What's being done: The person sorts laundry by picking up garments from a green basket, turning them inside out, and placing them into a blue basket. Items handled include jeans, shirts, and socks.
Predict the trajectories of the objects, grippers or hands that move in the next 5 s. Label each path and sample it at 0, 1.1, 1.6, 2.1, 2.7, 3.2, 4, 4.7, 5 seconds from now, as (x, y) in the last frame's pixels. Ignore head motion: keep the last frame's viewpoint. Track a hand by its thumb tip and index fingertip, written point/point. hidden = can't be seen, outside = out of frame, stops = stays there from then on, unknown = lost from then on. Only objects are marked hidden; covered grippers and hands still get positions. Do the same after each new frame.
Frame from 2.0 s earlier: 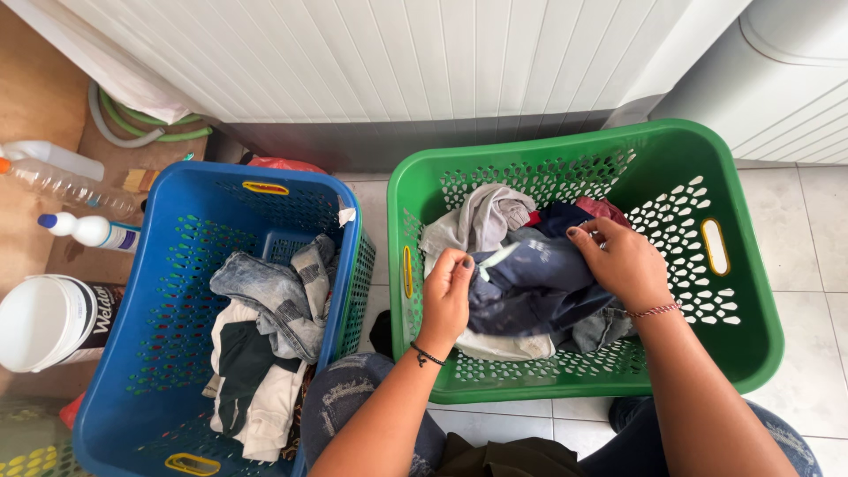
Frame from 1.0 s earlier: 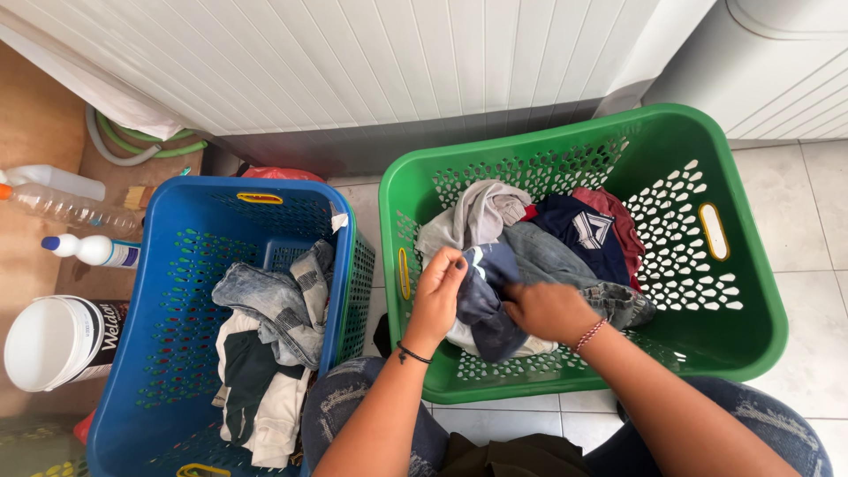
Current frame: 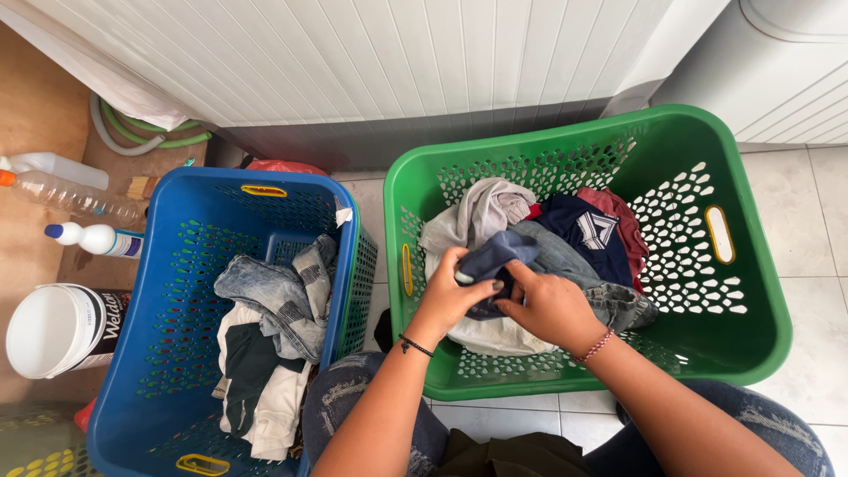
navy patterned small garment: (493, 265) (494, 265) (485, 291) (486, 292) (533, 271) (533, 261) (492, 279) (519, 278) (540, 237)
left hand: (493, 284)/(475, 260) (461, 256)/(446, 240) (461, 280)/(466, 254) (443, 302)/(471, 259) (526, 362)/(513, 322) (519, 312)/(514, 303) (475, 262)/(481, 271) (458, 278)/(460, 264) (422, 263)/(425, 241)
right hand: (502, 306)/(513, 280) (560, 242)/(556, 233) (512, 311)/(508, 296) (500, 306)/(495, 280) (555, 241)/(543, 236) (565, 242)/(554, 237) (499, 311)/(501, 292) (609, 236)/(603, 235) (670, 212)/(669, 212)

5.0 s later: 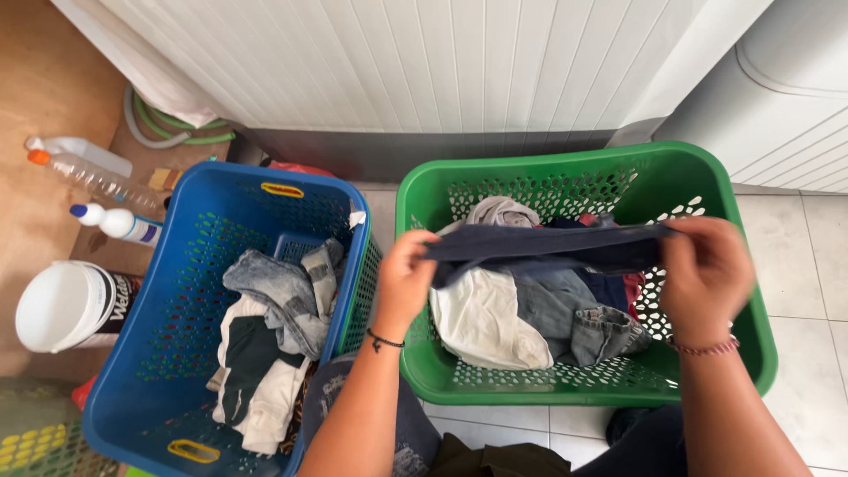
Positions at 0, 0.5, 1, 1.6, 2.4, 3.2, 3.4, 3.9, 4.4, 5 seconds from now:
navy patterned small garment: (543, 248) (513, 311) (528, 264) (282, 333) stops
light gray small pants: (501, 213) (501, 213) (501, 213) (501, 213) (489, 230) (512, 253) (513, 294) (526, 259) (508, 299) (512, 282)
left hand: (428, 263)/(432, 242) (527, 314)/(528, 284) (451, 293)/(457, 238) (383, 305)/(360, 252) (492, 312)/(495, 272) (509, 277)/(507, 244) (503, 272)/(498, 247) (511, 277)/(496, 230) (493, 266)/(499, 255) (497, 267)/(497, 260)
right hand: (667, 229)/(666, 228) (545, 307)/(525, 279) (580, 255)/(568, 234) (579, 263)/(581, 250) (521, 225)/(522, 229) (513, 291)/(511, 273) (528, 284)/(537, 248) (553, 264)/(546, 252) (527, 279)/(523, 262) (537, 268)/(541, 238)

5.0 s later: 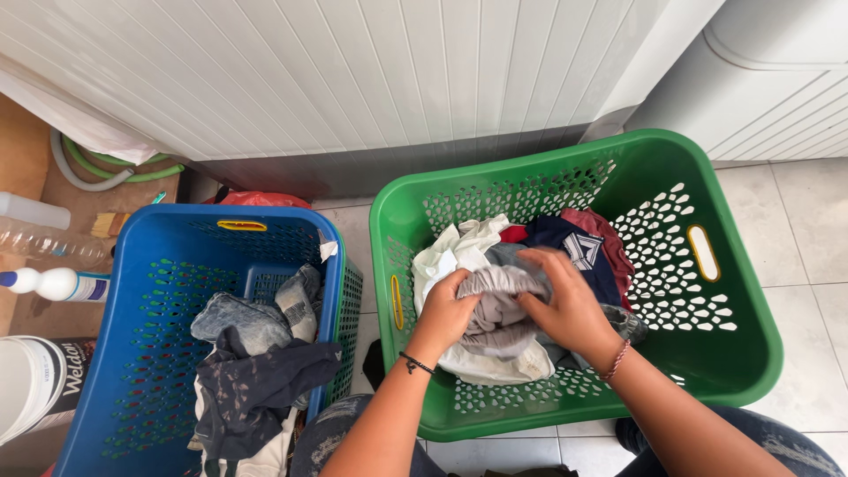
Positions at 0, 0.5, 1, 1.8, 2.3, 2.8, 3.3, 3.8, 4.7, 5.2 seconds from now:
light gray small pants: (500, 307) (495, 312) (508, 295) (492, 327) (504, 342) (499, 306) (505, 303) (492, 316) (485, 298) (487, 296)
left hand: (482, 293)/(481, 285) (489, 286)/(480, 267) (497, 302)/(493, 293) (481, 284)/(478, 281) (497, 296)/(497, 295) (482, 277)/(469, 270) (480, 284)/(481, 284) (478, 280)/(480, 283) (455, 269)/(457, 272) (461, 270)/(463, 276)
right hand: (526, 295)/(527, 263) (507, 314)/(514, 310) (520, 292)/(522, 304) (521, 309)/(517, 299) (510, 314)/(513, 308) (533, 288)/(531, 288) (529, 286)/(528, 288) (513, 305)/(510, 290) (525, 298)/(524, 292) (522, 308)/(512, 298)

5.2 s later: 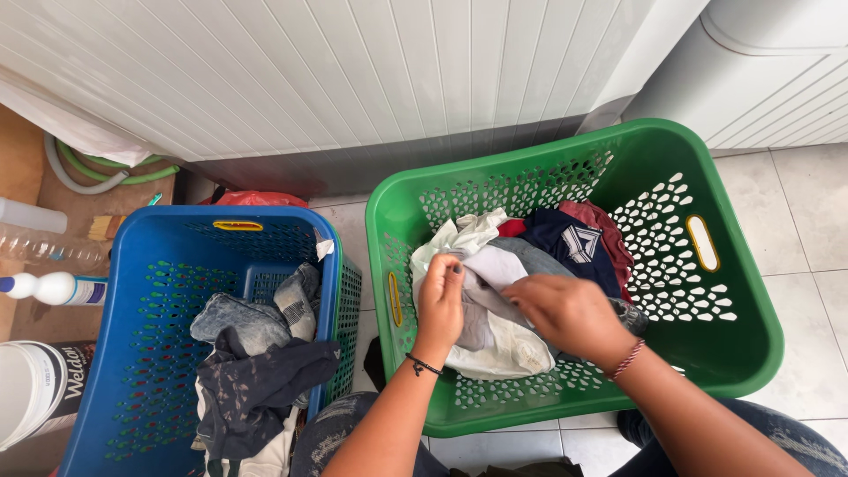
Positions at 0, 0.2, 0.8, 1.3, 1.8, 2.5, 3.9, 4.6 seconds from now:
light gray small pants: (485, 291) (490, 308) (494, 317) (507, 308) (512, 294) (498, 274) (509, 308) (500, 285)
left hand: (459, 266)/(460, 272) (471, 274)/(474, 279) (484, 281)/(486, 286) (492, 289)/(483, 290) (485, 301)/(487, 289) (396, 265)/(404, 249) (453, 268)/(468, 264) (450, 263)/(450, 266)
right hand: (519, 302)/(510, 293) (511, 299)/(507, 267) (503, 308)/(499, 309) (523, 289)/(530, 284) (529, 313)/(524, 316) (597, 249)/(606, 246) (522, 284)/(523, 265) (543, 274)/(537, 271)

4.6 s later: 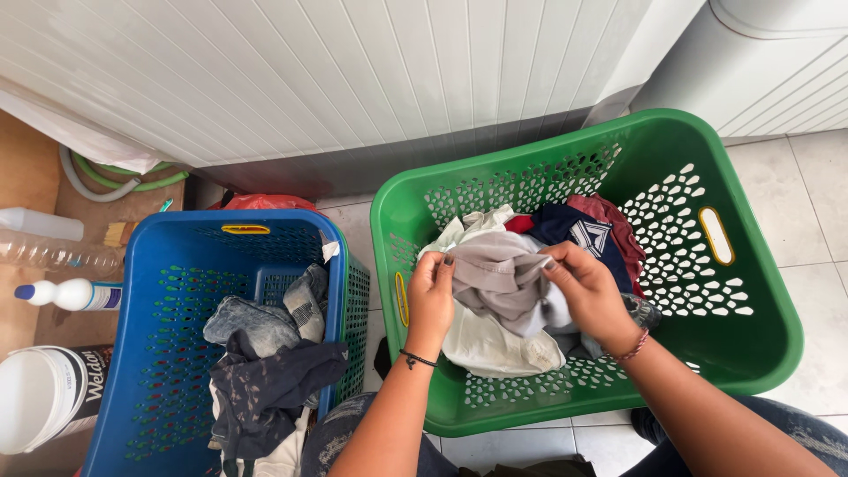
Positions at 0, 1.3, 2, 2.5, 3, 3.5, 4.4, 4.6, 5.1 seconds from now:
light gray small pants: (504, 281) (496, 287) (504, 280) (503, 280) (503, 282) (500, 282) (508, 285) (527, 285) (518, 300)
left hand: (453, 259)/(453, 262) (474, 272)/(481, 276) (478, 272)/(474, 264) (504, 298)/(502, 294) (474, 278)/(478, 286) (467, 275)/(473, 277) (490, 288)/(494, 288) (493, 285)/(485, 282) (451, 269)/(459, 265)
right hand: (547, 268)/(541, 266) (515, 302)/(517, 287) (524, 283)/(529, 279) (530, 278)/(522, 285) (521, 289)/(520, 282) (520, 299)/(517, 288) (516, 316)/(506, 263) (545, 270)/(529, 267) (567, 307)/(547, 301)

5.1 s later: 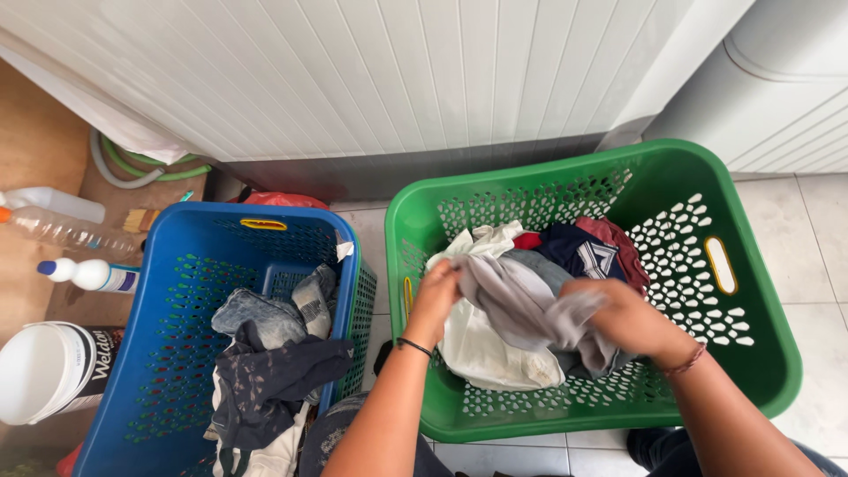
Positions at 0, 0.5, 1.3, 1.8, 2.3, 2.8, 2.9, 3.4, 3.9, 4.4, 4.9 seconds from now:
light gray small pants: (527, 307) (505, 319) (545, 324) (517, 355) (237, 365) (251, 400) (263, 397) (270, 375) (284, 391) stops
white garment: (485, 344) (485, 344) (485, 344) (485, 344) (485, 344) (485, 344) (485, 344) (408, 336) (369, 391) outside (476, 365)
left hand: (461, 275)/(469, 271) (511, 314)/(511, 312) (498, 314)/(492, 302) (503, 381)/(481, 328) (262, 393)/(221, 351) (319, 366)/(312, 351) (332, 363)/(324, 350) (334, 345)/(331, 338) (376, 365)/(384, 320) (447, 295)/(460, 272) (458, 274)/(467, 262)
right hand: (574, 318)/(554, 311) (525, 331)/(511, 298) (569, 323)/(562, 296) (552, 315)/(542, 277) (532, 323)/(516, 299) (523, 352)/(516, 338) (515, 361)/(508, 350) (513, 358)/(522, 357) (523, 298)/(519, 305) (542, 338)/(532, 283) (537, 290)/(529, 279)

